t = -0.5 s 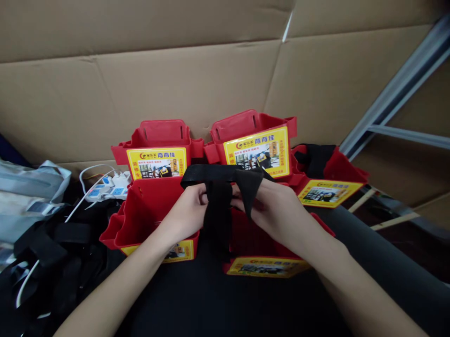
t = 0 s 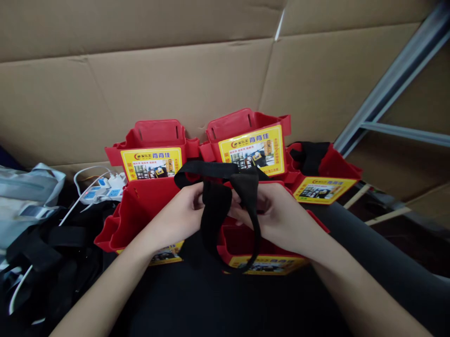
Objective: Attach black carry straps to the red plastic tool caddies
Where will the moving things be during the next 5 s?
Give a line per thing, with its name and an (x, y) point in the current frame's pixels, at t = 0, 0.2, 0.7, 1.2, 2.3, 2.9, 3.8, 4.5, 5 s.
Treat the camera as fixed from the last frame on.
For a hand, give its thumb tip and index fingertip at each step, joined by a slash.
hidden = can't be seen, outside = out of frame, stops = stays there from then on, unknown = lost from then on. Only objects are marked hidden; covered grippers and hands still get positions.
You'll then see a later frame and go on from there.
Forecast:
black carry strap: (219, 197) (220, 198) (239, 195) (236, 209) (269, 215) (261, 202) (242, 187) hidden hidden
red plastic tool caddy: (264, 242) (264, 242) (264, 242) (264, 242) (264, 242) (263, 232) (260, 233) (257, 228) (255, 230)
left hand: (226, 212)/(233, 197) (225, 213)/(230, 199) (202, 200)/(206, 195) (205, 202)/(211, 207) (205, 207)/(196, 201) (239, 261)/(247, 268) (240, 259)/(232, 256) (241, 258)/(239, 255) (239, 255)/(231, 256)
right hand: (231, 208)/(231, 211) (228, 213)/(230, 211) (285, 190)/(276, 192) (233, 209)/(213, 178) (312, 224)/(302, 188) (337, 223)/(335, 224) (238, 205)/(235, 202) unknown

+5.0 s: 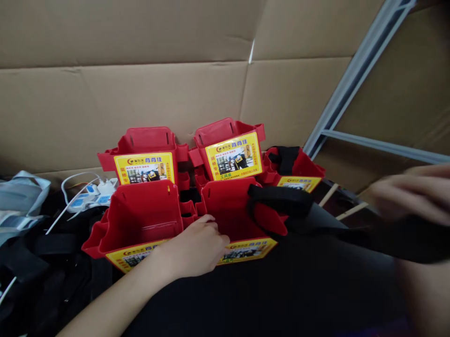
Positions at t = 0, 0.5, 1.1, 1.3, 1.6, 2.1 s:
black carry strap: hidden (287, 217) (276, 227) (286, 218) (277, 227) (262, 221)
red plastic tool caddy: (239, 223) (241, 221) (238, 224) (239, 223) (245, 226) (249, 226)

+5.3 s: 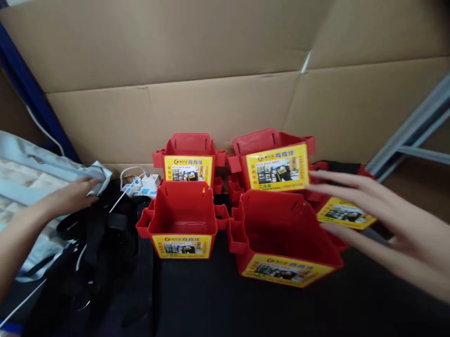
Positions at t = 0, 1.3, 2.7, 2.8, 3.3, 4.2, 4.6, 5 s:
black carry strap: (343, 170) (343, 170) (343, 170) (343, 170) (298, 194) (220, 234) (219, 257) (215, 223)
red plastic tool caddy: (345, 198) (345, 198) (345, 198) (345, 198) (309, 221) (222, 278) (220, 289) (225, 278)
left hand: (105, 188)/(110, 180) (246, 180)/(247, 176) (201, 245)/(211, 232) (213, 267)/(225, 256) (236, 309)/(248, 308) (230, 301)/(235, 305) (209, 264)/(226, 267) (215, 195)/(214, 186)

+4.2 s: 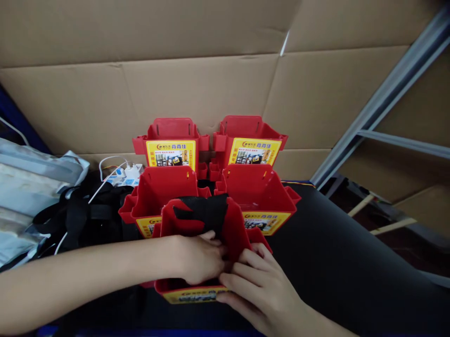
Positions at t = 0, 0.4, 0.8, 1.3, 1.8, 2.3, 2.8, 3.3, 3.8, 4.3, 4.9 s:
black carry strap: (204, 215) (200, 234) (195, 202) (203, 199) (209, 209) (211, 211) (214, 210) (206, 216) (208, 216) (203, 207) (213, 201)
left hand: (212, 272)/(217, 275) (191, 241)/(207, 242) (194, 175)/(194, 167) (168, 183)/(170, 137) (208, 183)/(200, 177) (211, 183)/(210, 184) (191, 171)/(190, 168) (204, 186)/(202, 182) (210, 173)/(203, 180) (180, 159)/(178, 153) (209, 180)/(212, 164)
right hand: (224, 287)/(223, 283) (227, 288)/(225, 264) (206, 189)/(199, 171) (218, 175)/(203, 177) (215, 174)/(214, 168) (217, 175)/(211, 173) (221, 179)/(212, 170) (216, 181)/(215, 181) (218, 177)/(215, 184) (220, 178)/(220, 184) (216, 180)/(215, 168)

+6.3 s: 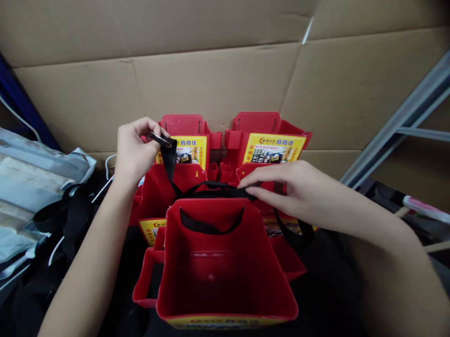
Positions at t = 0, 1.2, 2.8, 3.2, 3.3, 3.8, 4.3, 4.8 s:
black carry strap: (214, 197) (231, 204) (219, 257) (207, 274) (204, 279) (206, 277) (211, 270) (266, 268)
red plastic tool caddy: (221, 264) (221, 264) (207, 262) (211, 265) (214, 264) (209, 262) (210, 266) (210, 268)
left hand: (160, 141)/(160, 140) (199, 180)/(209, 182) (189, 211)/(188, 217) (188, 210)/(190, 216) (187, 209)/(189, 218) (187, 208)/(204, 212) (191, 209)/(209, 213) (190, 208)/(209, 207)

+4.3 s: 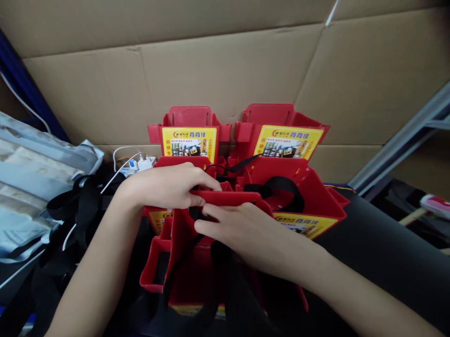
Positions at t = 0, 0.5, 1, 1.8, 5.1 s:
black carry strap: (221, 262) (282, 263) (209, 244) (217, 276) (285, 194)
right hand: (221, 230)/(205, 231) (237, 225)/(251, 233) (218, 223)/(182, 205) (233, 254)/(216, 260) (283, 181)/(272, 183)

